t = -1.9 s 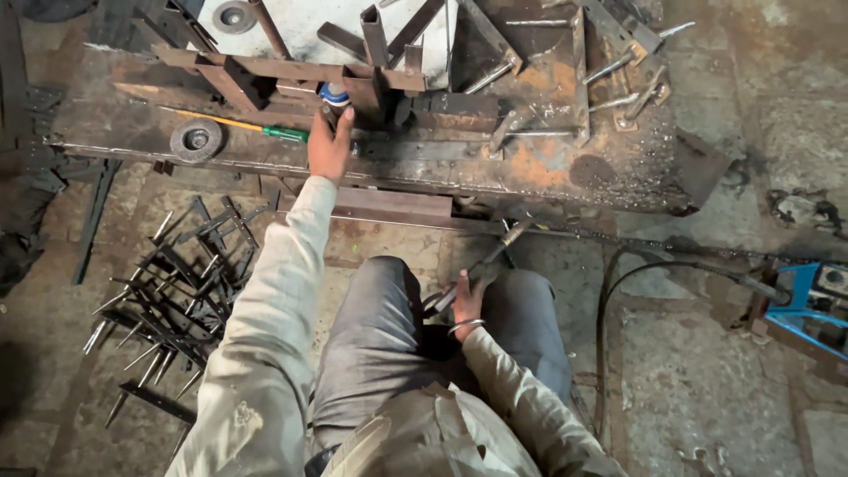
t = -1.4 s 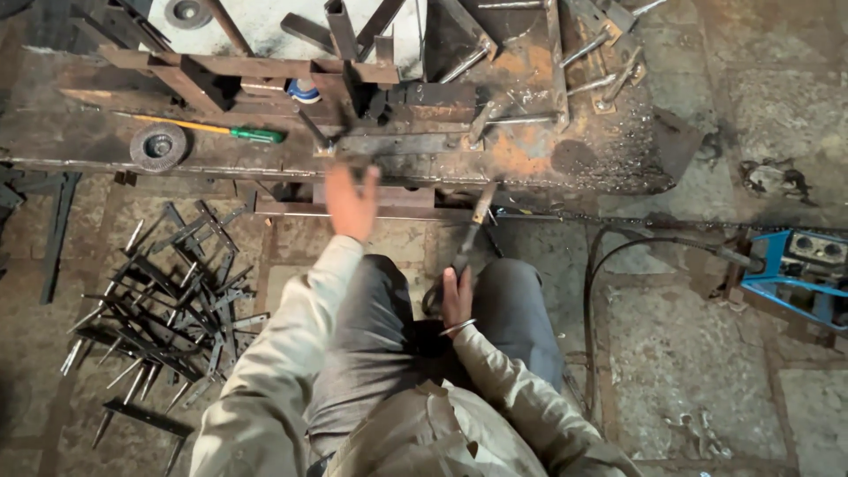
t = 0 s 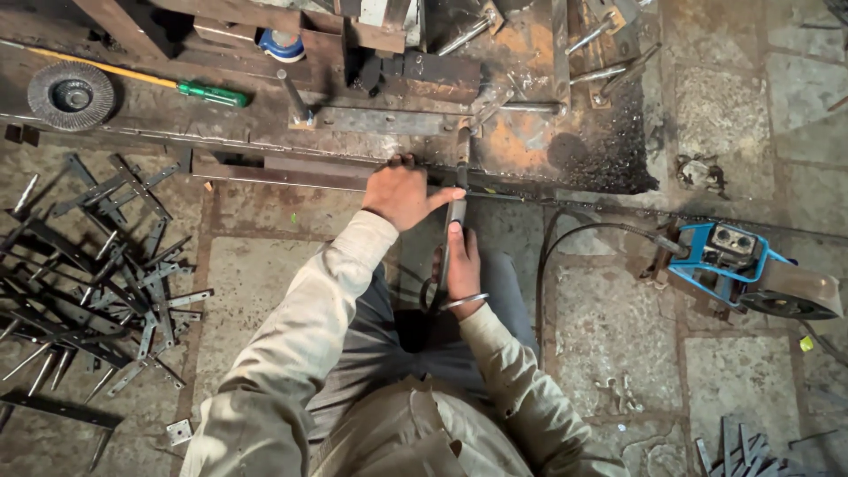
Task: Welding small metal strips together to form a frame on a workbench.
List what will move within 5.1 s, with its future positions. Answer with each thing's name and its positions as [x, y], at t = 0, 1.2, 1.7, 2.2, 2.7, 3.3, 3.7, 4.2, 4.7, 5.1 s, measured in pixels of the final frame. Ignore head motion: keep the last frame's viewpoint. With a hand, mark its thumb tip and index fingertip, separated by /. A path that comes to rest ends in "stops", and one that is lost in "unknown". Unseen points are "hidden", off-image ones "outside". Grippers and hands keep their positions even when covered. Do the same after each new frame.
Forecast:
right hand: [457, 226]/[449, 237] [461, 227]/[449, 231] [480, 233]/[458, 237] [472, 228]/[458, 237] stops

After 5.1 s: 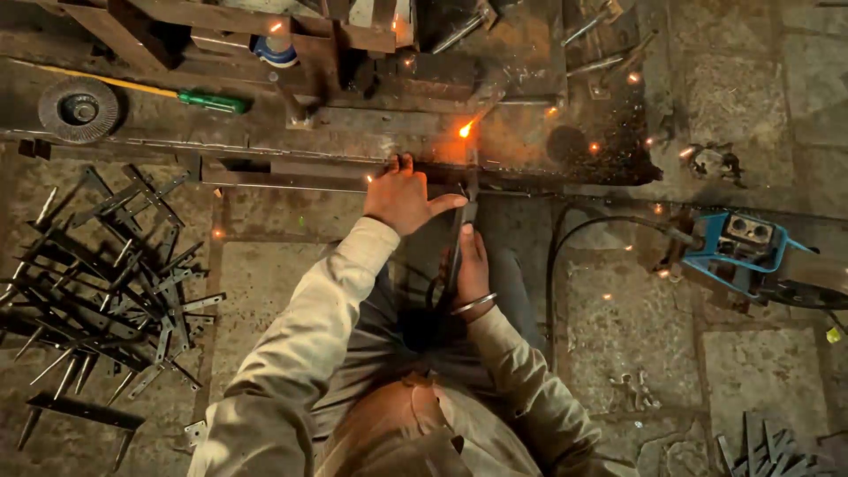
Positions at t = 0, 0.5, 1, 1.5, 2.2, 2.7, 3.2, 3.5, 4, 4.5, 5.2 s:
welding torch: [468, 215] [466, 214] [476, 215] [413, 207] [354, 186] stops
left hand: [461, 202]/[412, 185] [462, 201]/[410, 186] [451, 195]/[409, 178] [342, 158]/[324, 144] [326, 165]/[320, 162] [324, 164]/[321, 176] [326, 162]/[320, 172] [329, 163]/[317, 164] [323, 162]/[318, 180] stops
right hand: [470, 226]/[454, 228] [471, 226]/[454, 240] [477, 228]/[462, 230] [421, 226]/[419, 223] [358, 200]/[365, 211] [353, 199]/[362, 205] [356, 197]/[373, 197] [358, 201]/[377, 193] [354, 197]/[365, 206] stops

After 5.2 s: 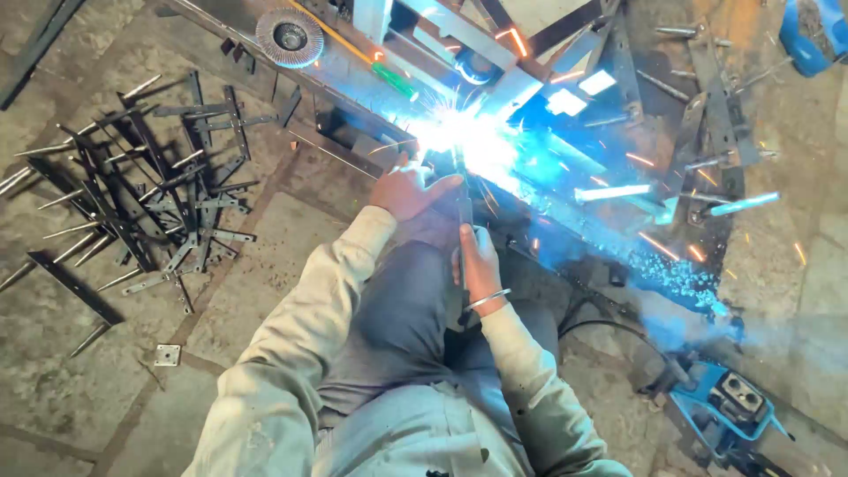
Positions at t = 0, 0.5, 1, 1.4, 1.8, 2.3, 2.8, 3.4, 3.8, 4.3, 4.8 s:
welding torch: [465, 211] [464, 212] [466, 213] [467, 212] [478, 226] [512, 314] [468, 308] [473, 297] [465, 299] [477, 302] [473, 288]
flat metal strip with two pins: [517, 164] [517, 164] [517, 164] [517, 164] [517, 164] [517, 164] [510, 189] [512, 186] [470, 172] [315, 223] [236, 322]
left hand: [455, 183]/[427, 186] [458, 185]/[432, 181] [459, 184]/[428, 192] [460, 183]/[431, 189] [463, 193]/[437, 182] [442, 201]/[421, 189] [460, 132]/[438, 107] [468, 150]/[452, 143] [446, 140]/[420, 157] [237, 154]/[222, 182] [227, 285]/[224, 284]
right hand: [466, 226]/[459, 235] [465, 227]/[457, 233] [468, 228]/[459, 236] [469, 228]/[461, 237] [477, 243]/[468, 244] [501, 321]/[504, 317] [466, 307]/[455, 304] [465, 298]/[451, 297] [463, 296]/[447, 293] [475, 298]/[457, 295] [484, 281]/[461, 281]

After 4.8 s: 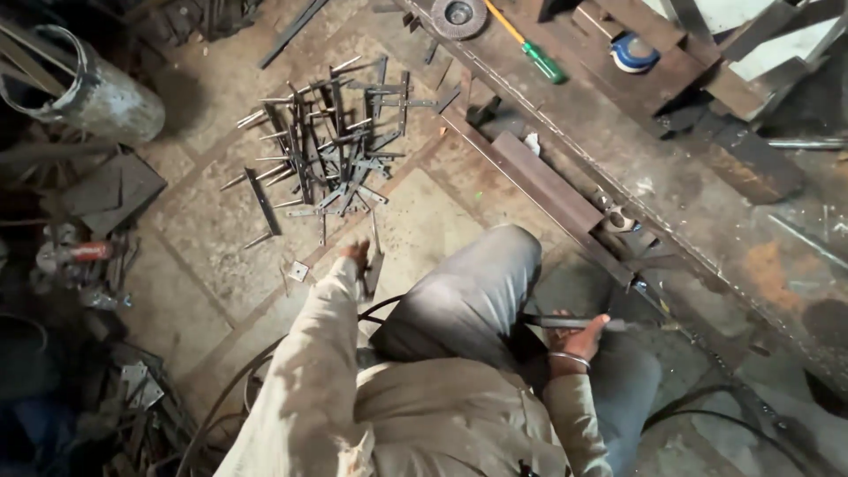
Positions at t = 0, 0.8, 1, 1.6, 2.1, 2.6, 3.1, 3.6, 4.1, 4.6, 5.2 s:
welding torch: [594, 323] [558, 323] [563, 321] [569, 306] [563, 292] [565, 293] [564, 297] [570, 313] [583, 328] [571, 335] [578, 343]
flat metal strip with two pins: outside outside outside outside outside outside outside [807, 241] [653, 264] [620, 224] [655, 212]
left hand: [378, 237]/[376, 238] [279, 82]/[250, 83] [366, 100]/[343, 90] [728, 253]/[720, 235] [748, 256]/[775, 225] [739, 239]/[738, 225] [797, 215]/[789, 193] [799, 213]/[769, 223] [628, 167]/[591, 187] [783, 219]/[723, 244] [810, 284]/[778, 271]
right hand: [608, 317]/[582, 312] [581, 318]/[559, 313] [567, 315]/[553, 310] [559, 301]/[536, 296] [560, 292]/[530, 278] [564, 295]/[552, 289] [559, 297]/[547, 293] [569, 309]/[535, 301] [576, 321]/[541, 314] [575, 330]/[545, 322] [577, 337]/[552, 335]

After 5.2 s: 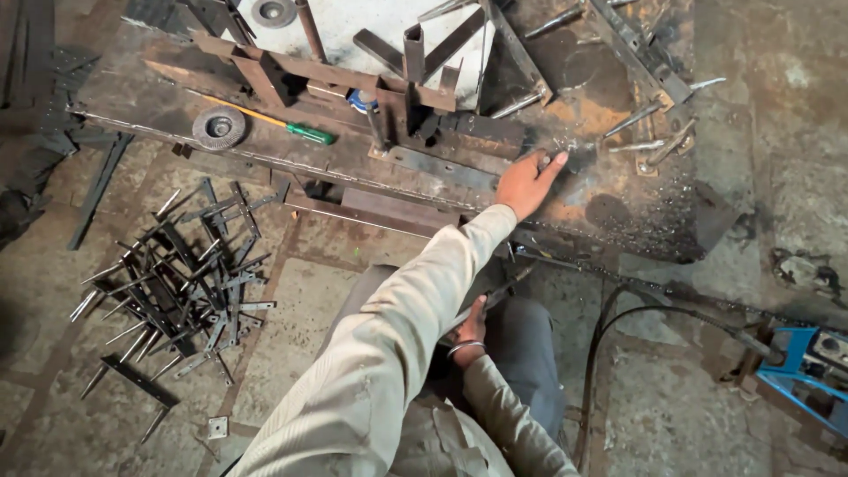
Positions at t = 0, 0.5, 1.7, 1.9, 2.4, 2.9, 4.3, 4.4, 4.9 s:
welding torch: [489, 299] [482, 297] [491, 290] [504, 290] [523, 285] [517, 261] [511, 251] stops
left hand: [563, 157]/[549, 158] [398, 157]/[385, 153] [386, 145]/[356, 125] [436, 200]/[410, 183] [504, 232]/[483, 208] [516, 243]/[484, 222] [512, 233]/[472, 223] stops
right hand: [484, 295]/[467, 307] [481, 293]/[460, 303] [484, 290]/[471, 293] [493, 295]/[485, 291] [514, 298]/[499, 295] [515, 277]/[500, 279] [511, 265]/[496, 272] stops

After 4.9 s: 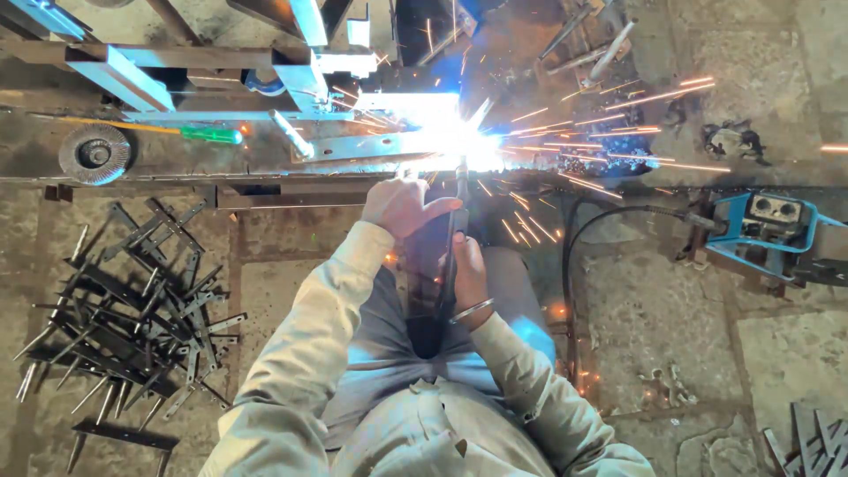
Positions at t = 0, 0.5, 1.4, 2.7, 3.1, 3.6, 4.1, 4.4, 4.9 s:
welding torch: [460, 219] [464, 223] [462, 219] [465, 224] [475, 226] [481, 230] [482, 227] [480, 227] [478, 234]
left hand: [458, 204]/[415, 203] [463, 208]/[417, 202] [460, 205]/[416, 201] [466, 208]/[418, 201] [476, 215]/[421, 212] [481, 215]/[425, 217] [476, 213]/[420, 203] [477, 211]/[421, 211] [459, 213]/[418, 198]
right hand: [463, 235]/[449, 246] [465, 237]/[455, 229] [464, 238]/[447, 243] [469, 238]/[453, 249] [478, 243]/[461, 246] [492, 243]/[474, 264] [492, 240]/[469, 249] [487, 240]/[465, 242] [483, 250]/[467, 251]

